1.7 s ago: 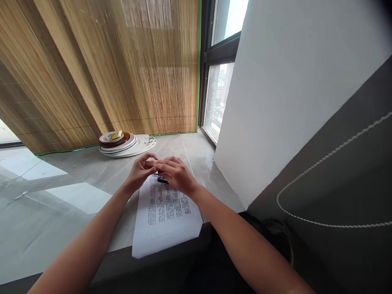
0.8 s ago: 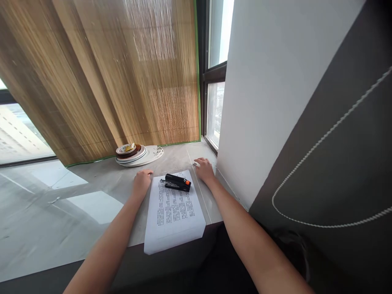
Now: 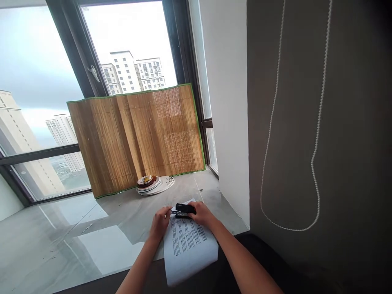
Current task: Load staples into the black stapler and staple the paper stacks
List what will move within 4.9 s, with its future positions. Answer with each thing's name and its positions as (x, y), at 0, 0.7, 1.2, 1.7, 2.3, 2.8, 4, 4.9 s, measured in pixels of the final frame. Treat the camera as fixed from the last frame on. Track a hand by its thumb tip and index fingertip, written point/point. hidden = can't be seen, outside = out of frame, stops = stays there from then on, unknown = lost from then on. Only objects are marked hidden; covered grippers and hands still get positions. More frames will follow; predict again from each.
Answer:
black stapler: (185, 211) (185, 209) (185, 210) (185, 210) (185, 210) (189, 205) (197, 207) (197, 207)
stack of printed paper: (189, 243) (189, 243) (190, 244) (193, 243) (196, 241) (202, 237) (189, 220) (189, 220)
left hand: (170, 210)/(173, 209) (168, 210)/(173, 210) (172, 208)/(174, 206) (174, 211)/(176, 210) (176, 212)/(176, 211) (176, 212)/(177, 211) (164, 205)/(163, 206) (141, 210)/(141, 211)
right hand: (188, 215)/(186, 208) (188, 215)/(185, 207) (189, 215)/(185, 208) (189, 214)/(186, 208) (189, 214)/(186, 207) (192, 208)/(189, 202) (202, 196)/(200, 193) (186, 199)/(183, 196)

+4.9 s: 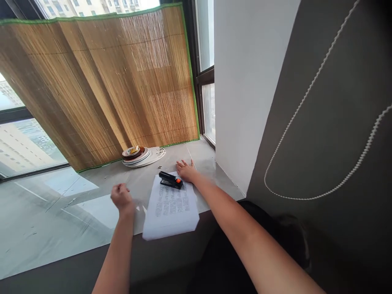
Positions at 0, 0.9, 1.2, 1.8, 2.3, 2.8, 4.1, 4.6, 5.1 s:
black stapler: (171, 180) (183, 169) (176, 176) (182, 173) (196, 160) (197, 158) (195, 162) (197, 160) (197, 166)
stack of printed paper: (171, 207) (171, 207) (171, 207) (171, 207) (182, 203) (115, 251) hidden (150, 223) (157, 215)
left hand: (127, 184)/(128, 185) (170, 176)/(165, 169) (175, 177)/(165, 172) (161, 171)/(166, 171) (176, 179)/(176, 177) (112, 178)/(129, 179) (136, 163)/(158, 171) (168, 177)/(171, 176) (172, 183)/(174, 175)
right hand: (178, 171)/(174, 167) (181, 166)/(182, 169) (176, 172)/(174, 175) (181, 169)/(179, 170) (196, 157)/(196, 157) (198, 154)/(196, 155) (195, 158)/(194, 160) (197, 157)/(196, 158) (194, 163)/(198, 163)

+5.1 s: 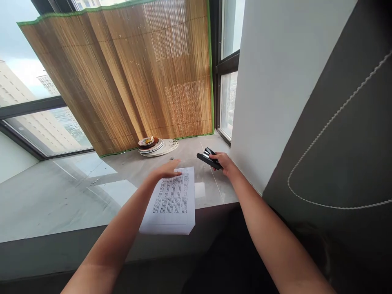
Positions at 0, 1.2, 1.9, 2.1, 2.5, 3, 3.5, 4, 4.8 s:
black stapler: (209, 159) (210, 162) (210, 162) (208, 162) (208, 163) (202, 162) (201, 163) stops
stack of printed paper: (171, 201) (187, 199) stops
left hand: (183, 174)/(185, 167) (194, 172)/(196, 168) (190, 174)/(204, 169) (192, 174)/(205, 169) (193, 174)/(205, 170) (201, 178)/(205, 169) stops
right hand: (207, 156)/(211, 157) (210, 166)/(206, 158) (212, 165)/(207, 159) (208, 165)/(205, 159) (206, 164)/(202, 158) (203, 163)/(197, 156) (204, 164)/(196, 158) (203, 164)/(195, 159) (204, 166)/(196, 161)

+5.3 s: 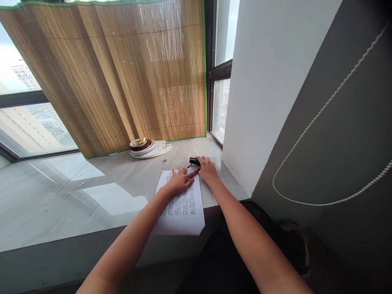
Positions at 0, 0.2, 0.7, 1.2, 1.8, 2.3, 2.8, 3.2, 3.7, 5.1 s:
black stapler: (195, 163) (201, 157) (188, 168) (185, 175) (189, 176) (188, 176) (188, 176) (189, 176) (186, 169) (183, 174)
stack of printed paper: (180, 203) (180, 203) (184, 202) (191, 192) stops
left hand: (193, 180)/(197, 174) (194, 178)/(197, 171) (168, 174)/(175, 172) (176, 175)/(181, 171) (176, 174)/(180, 175) (175, 175)/(181, 176) (169, 167)/(177, 164) (157, 161)/(172, 162) (163, 163)/(171, 162) (170, 167)/(170, 162)
right hand: (201, 168)/(195, 159) (206, 161)/(204, 153) (190, 171)/(187, 162) (188, 177)/(182, 169) (192, 181)/(189, 171) (195, 174)/(192, 169) (198, 174)/(192, 170) (198, 168)/(196, 162) (190, 173)/(186, 169) (183, 179)/(184, 170)

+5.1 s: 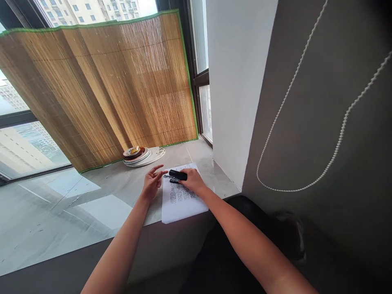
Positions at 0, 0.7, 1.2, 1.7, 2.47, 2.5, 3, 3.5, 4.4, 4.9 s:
black stapler: (178, 176) (179, 178) (179, 178) (180, 178) (176, 178) (177, 178) (177, 178) (180, 176) (177, 176) (152, 184)
left hand: (163, 171)/(163, 166) (148, 167)/(155, 171) (160, 170)/(162, 168) (155, 175)/(158, 175) (164, 178)/(166, 176) (165, 178)/(166, 176) (167, 179)/(168, 178) (169, 180)/(170, 179) (166, 179)/(166, 178) (153, 175)/(153, 175)
right hand: (177, 181)/(177, 172) (197, 159)/(195, 160) (203, 161)/(199, 158) (184, 173)/(184, 166) (181, 183)/(178, 176) (181, 183)/(178, 176) (181, 183)/(179, 176) (183, 179)/(179, 172) (178, 180)/(175, 173) (191, 166)/(190, 164)

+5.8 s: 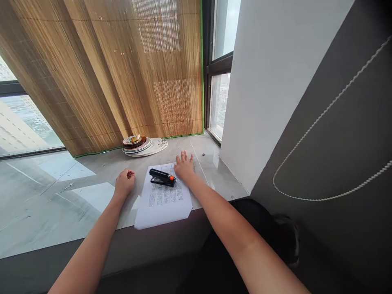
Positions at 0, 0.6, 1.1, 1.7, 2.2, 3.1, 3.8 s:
black stapler: (162, 177) (162, 177) (162, 177) (176, 174) (183, 166) (199, 155) (194, 157)
stack of printed paper: (163, 198) (165, 200) (160, 206) (180, 193) (181, 193) (183, 198) (184, 201)
left hand: (133, 176)/(133, 175) (129, 175)/(129, 174) (123, 175)/(123, 174) (163, 174)/(171, 170) (163, 174)/(171, 170) (189, 176)/(194, 167) (190, 179)/(197, 168)
right hand: (175, 165)/(176, 157) (166, 164)/(167, 159) (169, 167)/(165, 161) (188, 160)/(184, 157) (185, 168)/(180, 161) (204, 158)/(199, 152) (201, 159)/(195, 154)

